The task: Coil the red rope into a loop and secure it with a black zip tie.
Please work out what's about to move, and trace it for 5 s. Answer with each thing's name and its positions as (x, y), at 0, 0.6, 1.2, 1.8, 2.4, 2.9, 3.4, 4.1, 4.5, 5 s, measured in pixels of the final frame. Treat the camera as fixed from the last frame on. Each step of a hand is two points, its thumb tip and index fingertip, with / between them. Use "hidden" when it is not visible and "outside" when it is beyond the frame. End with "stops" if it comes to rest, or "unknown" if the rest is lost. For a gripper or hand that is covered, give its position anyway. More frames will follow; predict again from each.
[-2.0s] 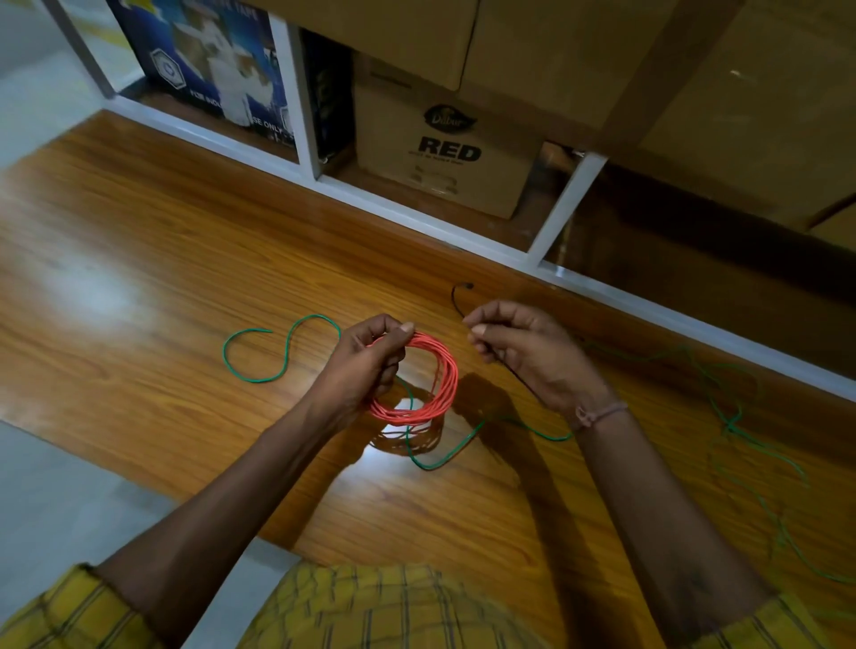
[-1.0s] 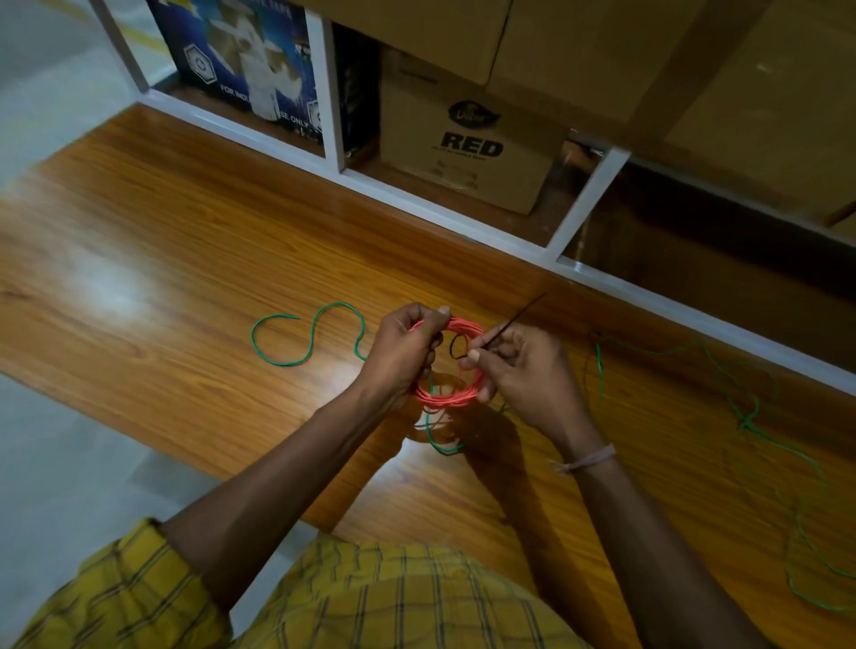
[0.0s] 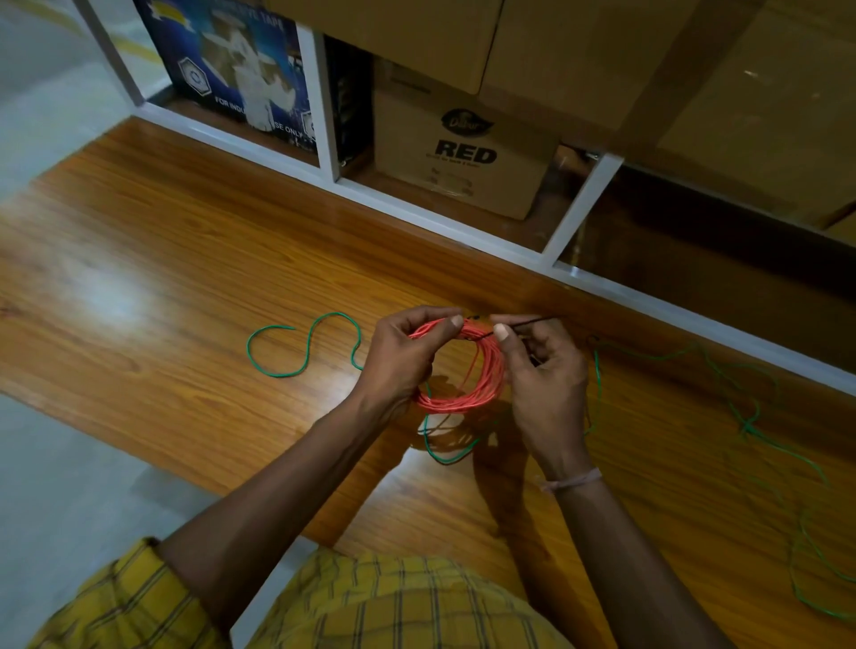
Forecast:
red rope coil: (459, 365) (458, 372) (461, 375) (461, 376) (460, 376) (461, 375) (462, 377) (457, 382) (458, 389) (453, 400)
black zip tie: (490, 333) (505, 338) (492, 369) (493, 370) (492, 371) (492, 372) (492, 374) (485, 372) (486, 375) (469, 366)
left hand: (457, 321)/(461, 319) (458, 327)/(459, 327) (460, 328)/(463, 325) (464, 327)/(468, 323) (465, 327)/(470, 322) (466, 328)/(471, 323) (468, 333)/(472, 328) (471, 341)/(472, 334) (473, 353)/(477, 346) (473, 354)/(474, 360)
right hand: (503, 328)/(497, 322) (512, 311)/(502, 313) (493, 340)/(487, 353) (492, 340)/(486, 355) (491, 343)/(487, 358) (492, 345)/(488, 357) (492, 336)/(489, 352) (505, 323)/(506, 326) (490, 325)/(493, 327) (484, 337)/(489, 340)

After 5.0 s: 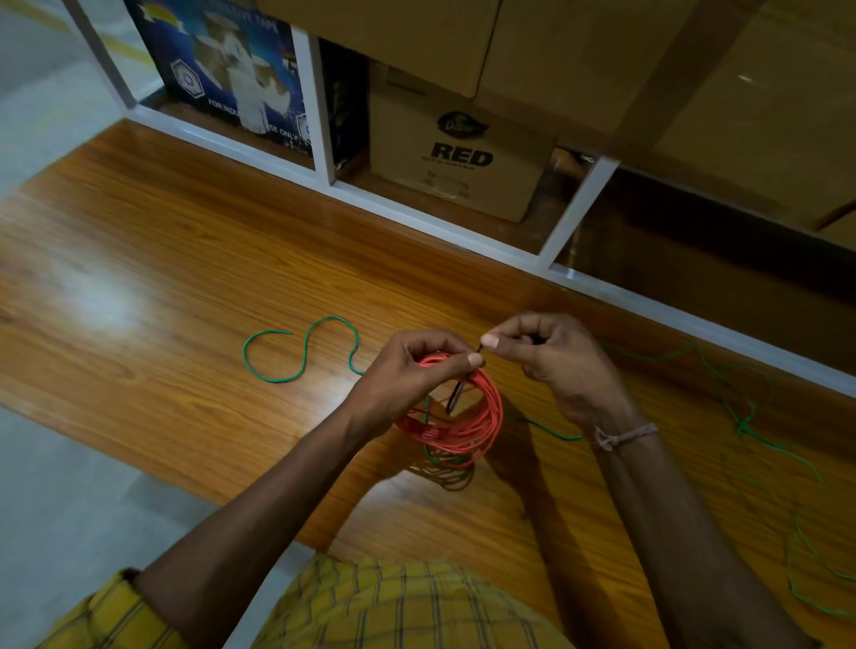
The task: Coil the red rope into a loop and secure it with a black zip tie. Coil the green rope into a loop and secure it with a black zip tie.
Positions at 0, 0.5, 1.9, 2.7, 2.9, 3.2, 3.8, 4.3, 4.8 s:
red rope coil: (452, 405) (442, 422) (443, 401) (494, 279) stops
black zip tie: (468, 371) (485, 337) (452, 336) (513, 241) stops
green rope: (559, 436) (559, 436) (559, 436) (559, 436) (559, 436) (559, 436) (253, 368) (325, 389) (305, 383)
left hand: (472, 359)/(473, 365) (463, 381)/(463, 387) (451, 352)/(441, 371) (461, 296)/(455, 279) (426, 338)/(429, 329) (361, 391)/(364, 386) (259, 381)/(265, 370) (282, 311)/(308, 316) (337, 289)/(344, 257)
right hand: (483, 342)/(488, 345) (521, 307)/(519, 307) (489, 319)/(479, 325) (521, 281)/(520, 277) (503, 314)/(500, 300) (416, 357)/(405, 354) (325, 341)/(312, 337) (362, 327)/(359, 337) (337, 407)/(332, 401)

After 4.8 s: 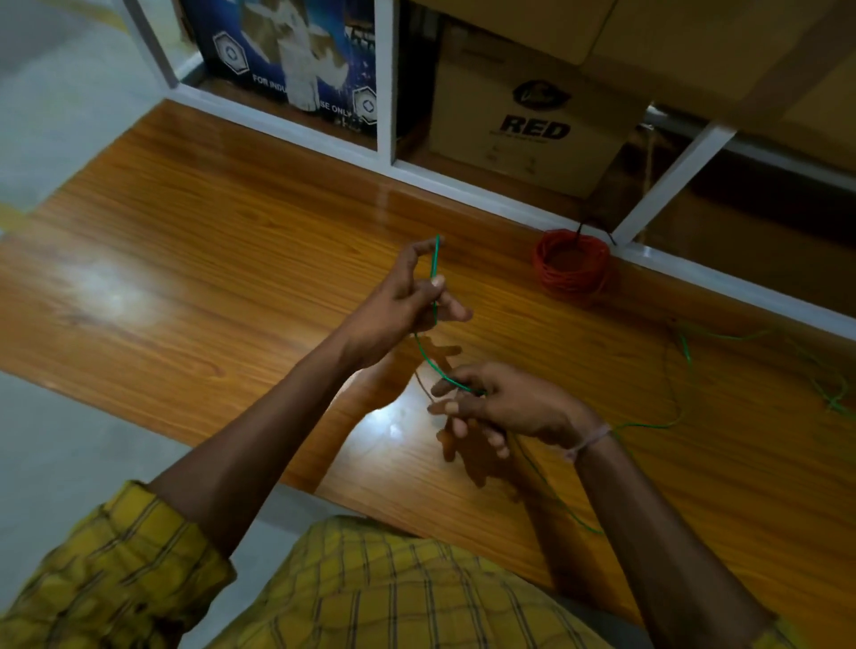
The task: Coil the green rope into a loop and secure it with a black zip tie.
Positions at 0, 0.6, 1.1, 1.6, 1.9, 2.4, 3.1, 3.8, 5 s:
green rope: (461, 385) (499, 331) (469, 304) (476, 336) (482, 339) (483, 309) (506, 354) (546, 348) (606, 413)
left hand: (440, 280)/(441, 245) (481, 351)/(515, 347) (458, 287)/(484, 257) (470, 312)/(484, 283) (472, 338)/(500, 329) (470, 300)/(503, 265) (502, 346)/(514, 309) (539, 347)/(581, 328) (605, 400)/(637, 386)
right hand: (446, 402)/(436, 394) (516, 311)/(516, 323) (503, 361)/(494, 370) (501, 380)/(498, 393) (552, 308)/(543, 320) (509, 362)/(496, 380) (537, 394)/(535, 404) (572, 348)/(567, 364) (630, 330)/(635, 336)

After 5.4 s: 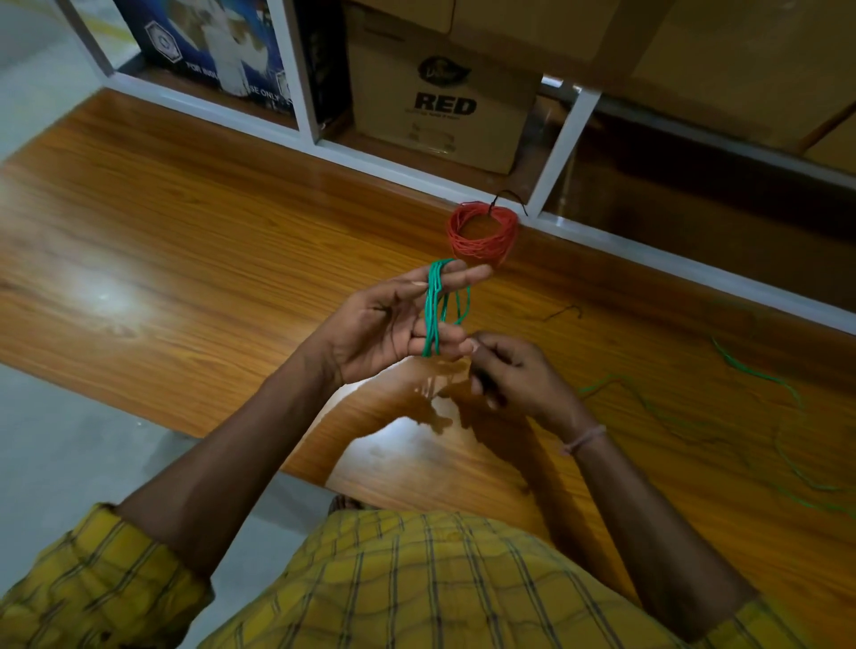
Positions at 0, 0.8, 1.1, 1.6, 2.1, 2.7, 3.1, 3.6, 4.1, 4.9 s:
green rope: (440, 305) (444, 333) (445, 310) (431, 288) (457, 318) (454, 319) (438, 276) (441, 323) (458, 349) (434, 306)
left hand: (431, 288)/(472, 275) (449, 330)/(474, 323) (423, 266)/(487, 283) (409, 255)/(442, 264) (461, 300)/(488, 301) (422, 258)/(491, 294) (373, 220)/(453, 242) (430, 277)/(468, 289) (422, 281)/(496, 322) (415, 263)/(454, 271)
right hand: (466, 343)/(455, 362) (498, 282)/(500, 290) (486, 286)/(485, 303) (450, 393)/(432, 388) (505, 331)/(508, 335) (503, 301)/(503, 314) (453, 372)/(439, 361) (509, 320)/(510, 333) (501, 291)/(496, 299) (475, 397)/(458, 395)

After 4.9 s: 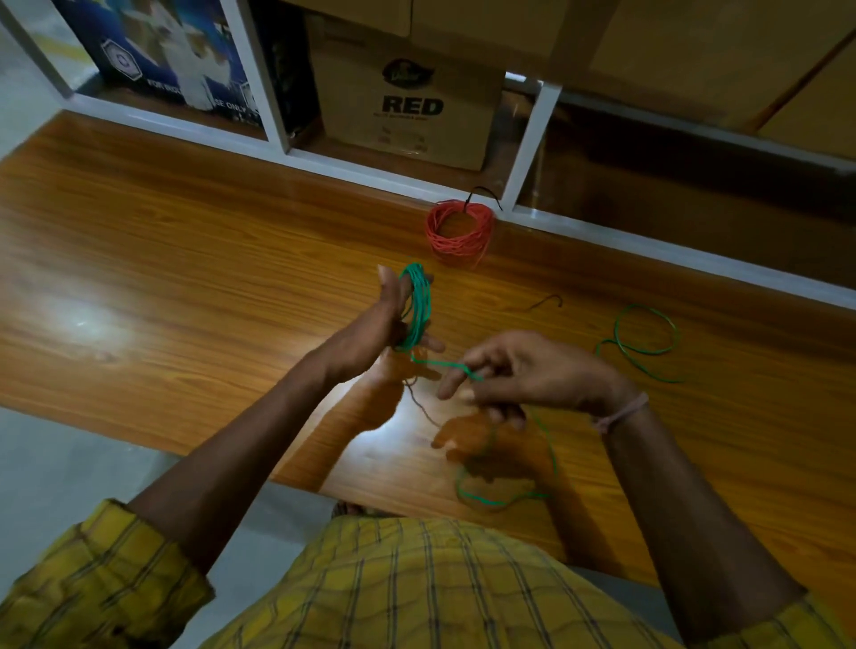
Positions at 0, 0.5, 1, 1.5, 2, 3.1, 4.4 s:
green rope: (416, 306) (432, 345) (409, 275) (397, 285) (410, 332) (388, 287) (403, 329)
left hand: (393, 266)/(434, 270) (394, 284)/(473, 323) (311, 231)/(431, 244) (394, 266)/(411, 251) (394, 274)/(449, 325) (367, 266)/(409, 260) (409, 318)/(445, 317)
right hand: (463, 392)/(447, 391) (483, 278)/(483, 287) (438, 360)/(420, 362) (449, 366)/(459, 371) (486, 318)/(484, 327) (423, 363)/(401, 370) (470, 247)/(461, 260)

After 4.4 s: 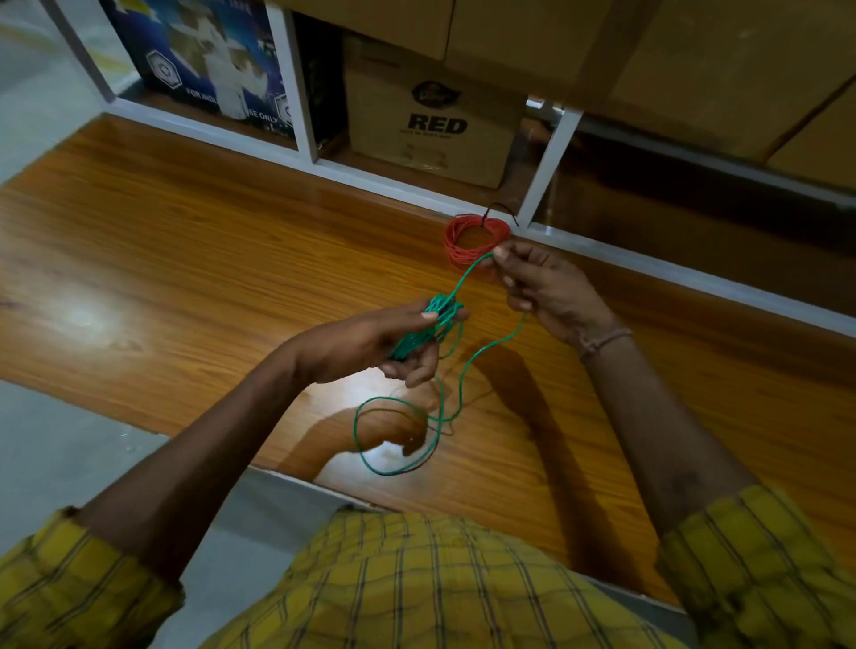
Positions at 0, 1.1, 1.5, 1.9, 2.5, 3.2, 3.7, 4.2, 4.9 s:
green rope: (428, 328) (409, 292) (433, 305) (403, 267) (413, 296) (427, 301) (389, 262) (427, 303) (435, 304)
left hand: (436, 317)/(469, 318) (407, 263)/(425, 338) (391, 243)/(467, 296) (351, 216)/(431, 230) (436, 312)/(429, 316) (413, 271)/(458, 286) (376, 229)/(411, 234) (433, 274)/(443, 317) (417, 265)/(418, 267)
right hand: (494, 254)/(486, 265) (487, 295)/(468, 304) (473, 284)/(469, 310) (431, 376)/(418, 367) (473, 336)/(471, 342) (482, 315)/(463, 314) (422, 391)/(417, 404) (464, 283)/(475, 292) (477, 293)/(473, 289)

